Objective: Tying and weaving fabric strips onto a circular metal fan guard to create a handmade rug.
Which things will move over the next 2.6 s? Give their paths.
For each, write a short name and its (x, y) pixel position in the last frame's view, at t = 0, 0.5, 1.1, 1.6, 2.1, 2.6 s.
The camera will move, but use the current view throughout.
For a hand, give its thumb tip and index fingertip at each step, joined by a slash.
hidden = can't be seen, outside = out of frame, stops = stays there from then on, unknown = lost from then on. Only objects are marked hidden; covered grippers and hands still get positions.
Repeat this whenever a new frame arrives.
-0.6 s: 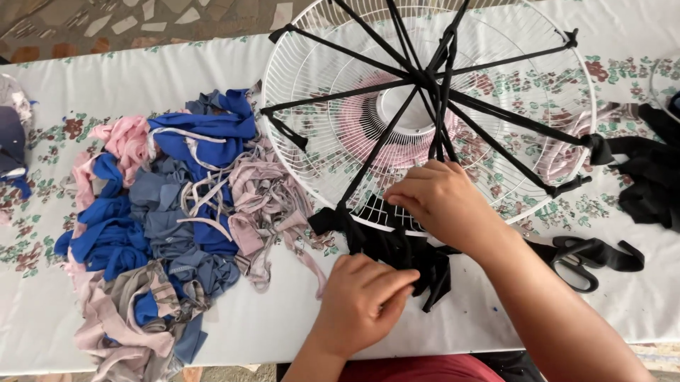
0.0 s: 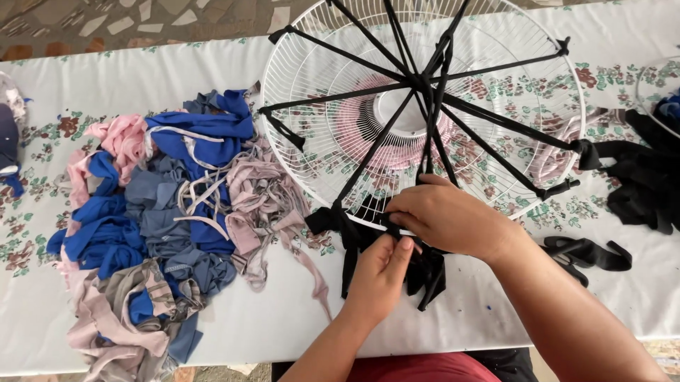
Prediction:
long black fabric strip: (429, 143) (393, 184) (390, 159) (452, 138) (449, 188) (430, 178)
left hand: (410, 247)/(414, 264) (305, 222)/(309, 218) (380, 253)/(399, 243) (448, 286)/(446, 247) (382, 234)/(392, 221) (346, 243)/(371, 213)
right hand: (400, 221)/(392, 214) (436, 197)/(442, 177) (482, 192)/(468, 172) (514, 204)/(505, 170) (485, 276)/(463, 264) (446, 291)/(430, 274)

